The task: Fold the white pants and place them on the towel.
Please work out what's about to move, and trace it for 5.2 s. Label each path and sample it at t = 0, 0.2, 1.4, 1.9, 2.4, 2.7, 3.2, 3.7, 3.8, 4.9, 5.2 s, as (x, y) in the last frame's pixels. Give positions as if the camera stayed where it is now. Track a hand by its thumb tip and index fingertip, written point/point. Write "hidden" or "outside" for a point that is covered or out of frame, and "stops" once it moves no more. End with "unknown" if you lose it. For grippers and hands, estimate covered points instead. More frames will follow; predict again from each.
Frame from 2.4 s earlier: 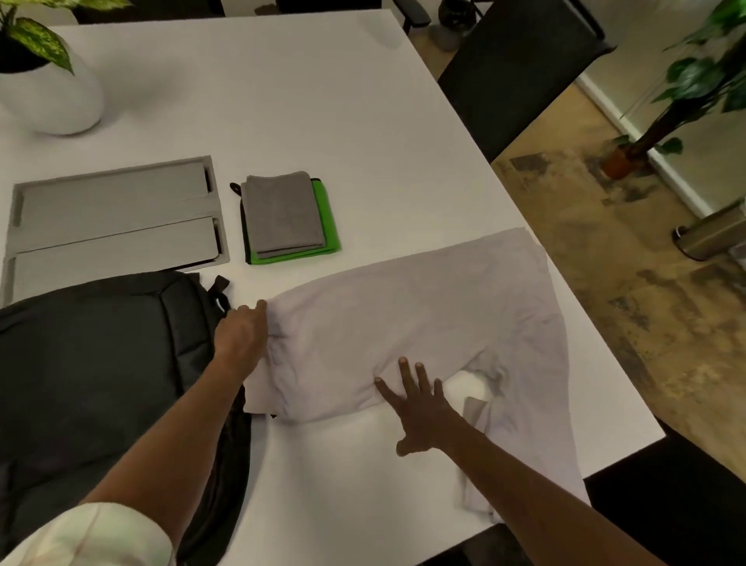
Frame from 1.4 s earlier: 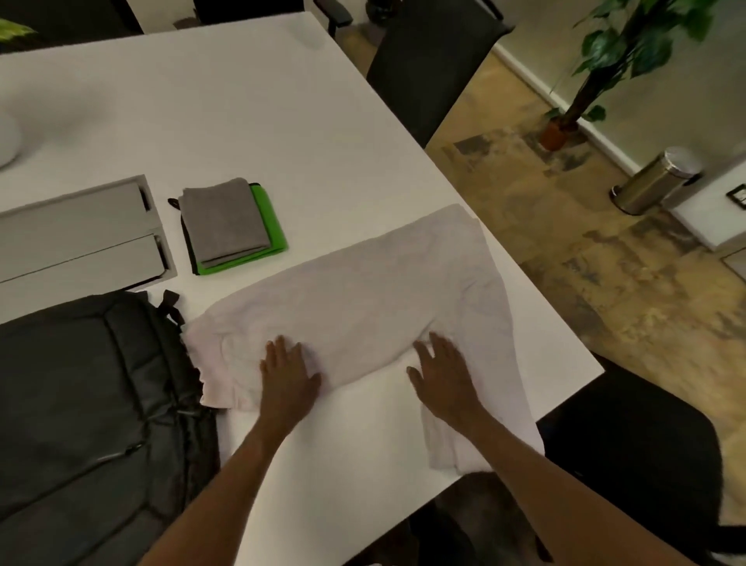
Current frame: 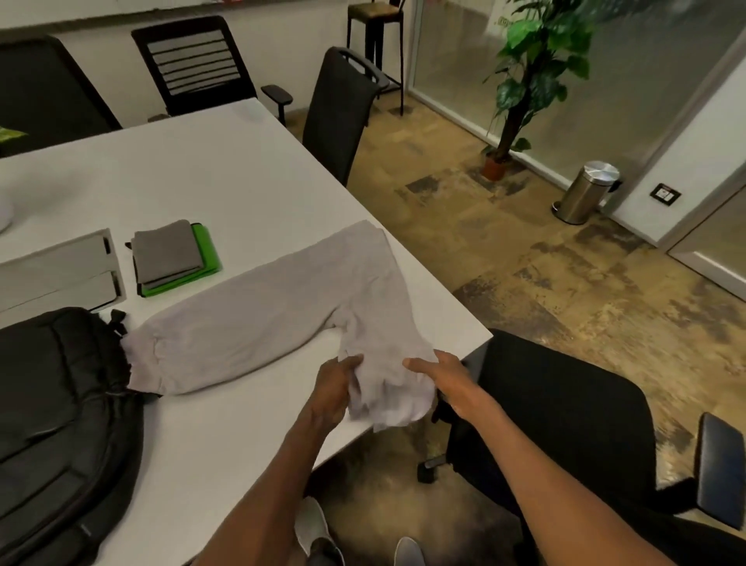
pale lilac-white pants: (326, 292) (327, 290) (341, 311) (339, 320) (339, 318) (340, 316) (340, 311) (337, 304) (338, 303) (335, 302) (332, 304)
left hand: (364, 361)/(367, 361) (365, 352)/(384, 355) (438, 425)/(430, 403) (438, 495)/(439, 461) (435, 489)/(434, 448) (448, 485)/(441, 445) (422, 433)/(447, 445) (374, 377)/(376, 406) (374, 386)/(374, 406) (362, 398)/(370, 374) (401, 386)/(398, 398)
right hand: (403, 360)/(406, 352) (397, 378)/(393, 362) (464, 463)/(433, 415) (457, 425)/(438, 413) (453, 480)/(419, 446) (462, 511)/(423, 448) (469, 519)/(431, 480) (463, 489)/(429, 466) (465, 498)/(428, 468) (451, 480)/(418, 460) (440, 463)/(407, 441)

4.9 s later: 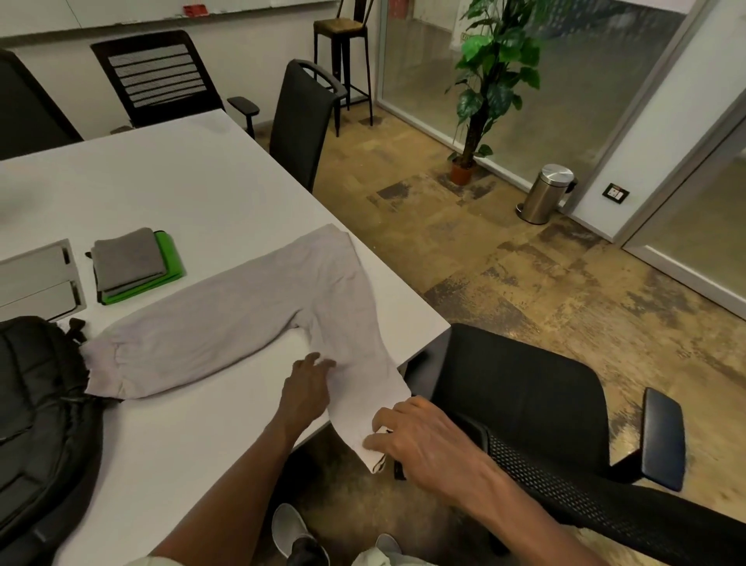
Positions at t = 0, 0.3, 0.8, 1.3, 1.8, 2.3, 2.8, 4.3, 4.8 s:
pale lilac-white pants: (289, 294) (283, 295) (220, 296) (212, 301) (199, 287) (218, 291) (224, 293) (238, 307) (238, 308)
left hand: (321, 388)/(330, 365) (354, 370)/(353, 383) (323, 316)/(318, 304) (237, 267)/(225, 259) (129, 230)/(122, 237) (71, 259)/(77, 266) (78, 295)/(81, 311) (284, 302)/(284, 314) (294, 320)/(292, 326)
right hand: (394, 449)/(363, 433) (383, 433)/(352, 414) (306, 291)/(296, 274) (243, 268)/(239, 267) (293, 289)/(292, 287) (335, 277)/(332, 265) (313, 249)/(323, 249) (332, 258)/(335, 260) (338, 254)/(337, 259)

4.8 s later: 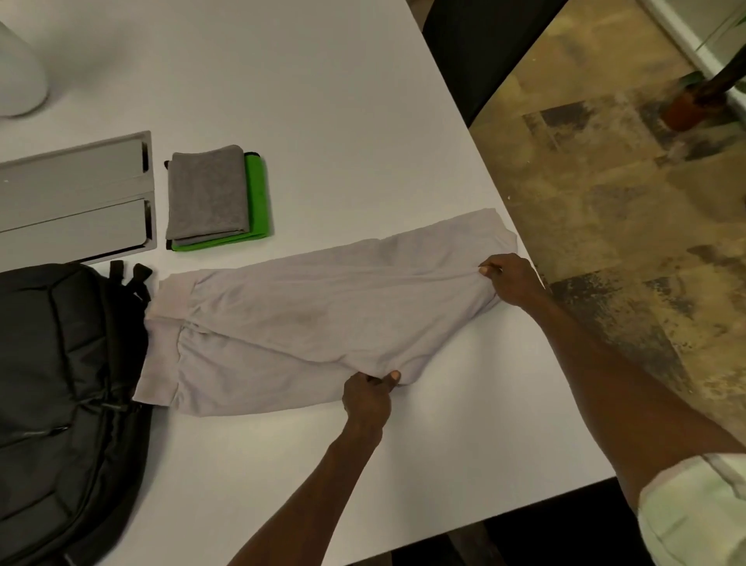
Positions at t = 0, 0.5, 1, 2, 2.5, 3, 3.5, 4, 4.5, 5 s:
pale lilac-white pants: (326, 317) (331, 320) (340, 316) (255, 339) (240, 332) (247, 336) (285, 333) (300, 333) stops
left hand: (397, 371)/(391, 380) (412, 349)/(398, 328) (417, 408)/(396, 348) (253, 240)/(277, 247) (153, 293)/(173, 292) (190, 341)/(138, 327) (227, 351)/(173, 335) (300, 348)/(266, 305) (304, 364)/(266, 311) (307, 364)/(263, 309)
right hand: (486, 270)/(481, 274) (416, 338)/(409, 304) (465, 299)/(519, 279) (262, 315)/(255, 273) (179, 368)/(158, 323) (303, 328)/(324, 295) (352, 328)/(375, 309) (335, 381)/(341, 328) (320, 322)/(332, 278) (377, 321)/(416, 295)

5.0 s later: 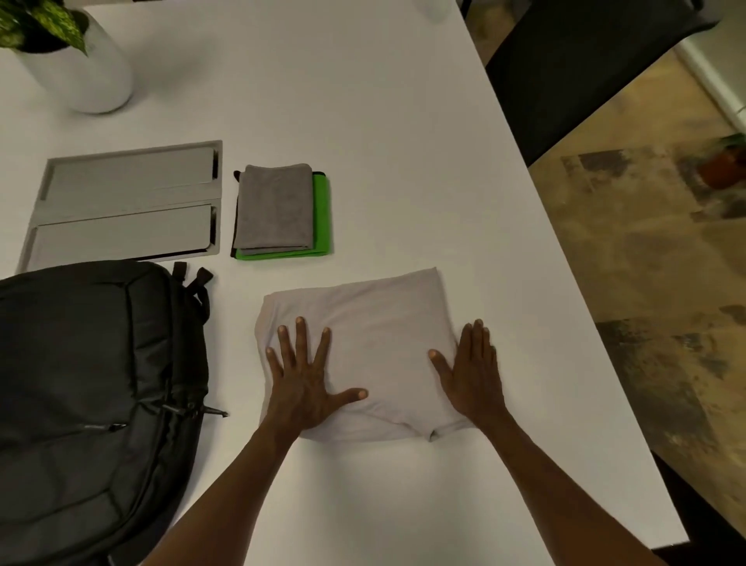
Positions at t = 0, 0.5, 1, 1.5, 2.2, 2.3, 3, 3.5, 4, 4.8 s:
pale lilac-white pants: (361, 356) (364, 359) (317, 356) (301, 371) (309, 370) (305, 374) (293, 377) (265, 300) (253, 188) (264, 204)
left hand: (363, 389)/(322, 328) (323, 387)/(291, 359) (308, 392)/(284, 366) (255, 352)/(274, 381) (272, 361)/(258, 328) (270, 367)/(255, 336) (258, 365)/(250, 350) (228, 289)/(266, 298) (220, 190)/(221, 170) (244, 206)/(236, 181)
right hand: (434, 352)/(471, 330) (435, 382)/(466, 363) (329, 383)/(345, 348) (245, 464)/(263, 409) (280, 452)/(294, 396) (303, 421)/(323, 372) (290, 385)/(311, 352) (272, 300)/(275, 282) (260, 174)/(284, 166) (277, 207)/(286, 174)

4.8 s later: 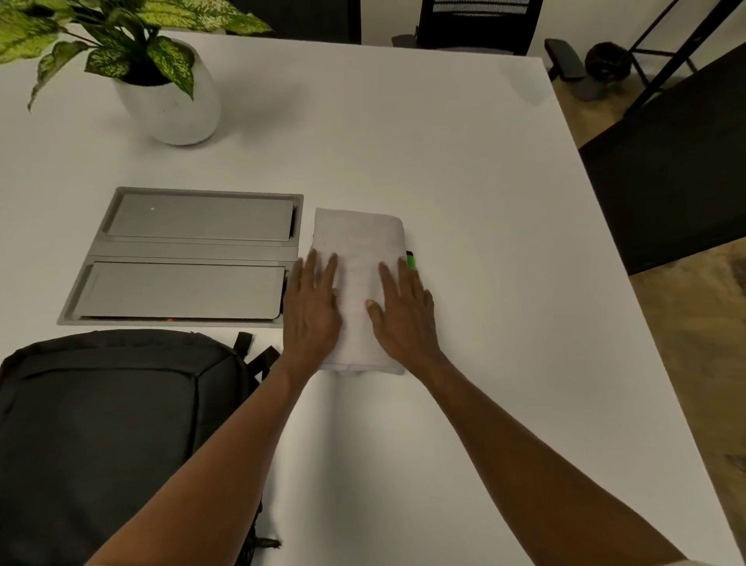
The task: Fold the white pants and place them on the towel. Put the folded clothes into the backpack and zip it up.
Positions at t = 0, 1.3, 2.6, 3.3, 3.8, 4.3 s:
left hand: (335, 291)/(329, 261) (324, 396)/(291, 349) outside outside outside outside
right hand: (373, 299)/(388, 262) (399, 402)/(422, 356) outside outside outside outside/(245, 536)

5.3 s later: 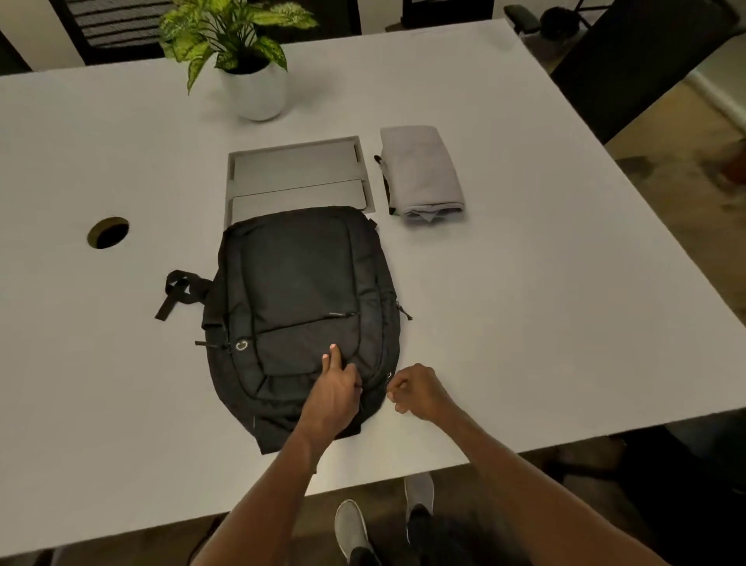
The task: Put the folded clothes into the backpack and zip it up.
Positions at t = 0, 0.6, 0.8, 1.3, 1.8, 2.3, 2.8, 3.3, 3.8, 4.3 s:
left hand: (357, 384)/(353, 379) (377, 389)/(385, 405) (377, 393)/(386, 405) (335, 410)/(329, 428) (286, 428)/(284, 443) (253, 415)/(256, 416) (189, 360)/(189, 369) (197, 354)/(183, 347) (256, 359)/(252, 357) (292, 328)/(299, 330)
right hand: (399, 395)/(395, 399) (388, 399)/(385, 406) (378, 365)/(394, 389) (388, 361)/(391, 369) (373, 373)/(377, 375) (305, 395)/(308, 395) (308, 394)/(312, 397) (308, 403)/(309, 405) (336, 388)/(330, 396) (373, 338)/(367, 344)

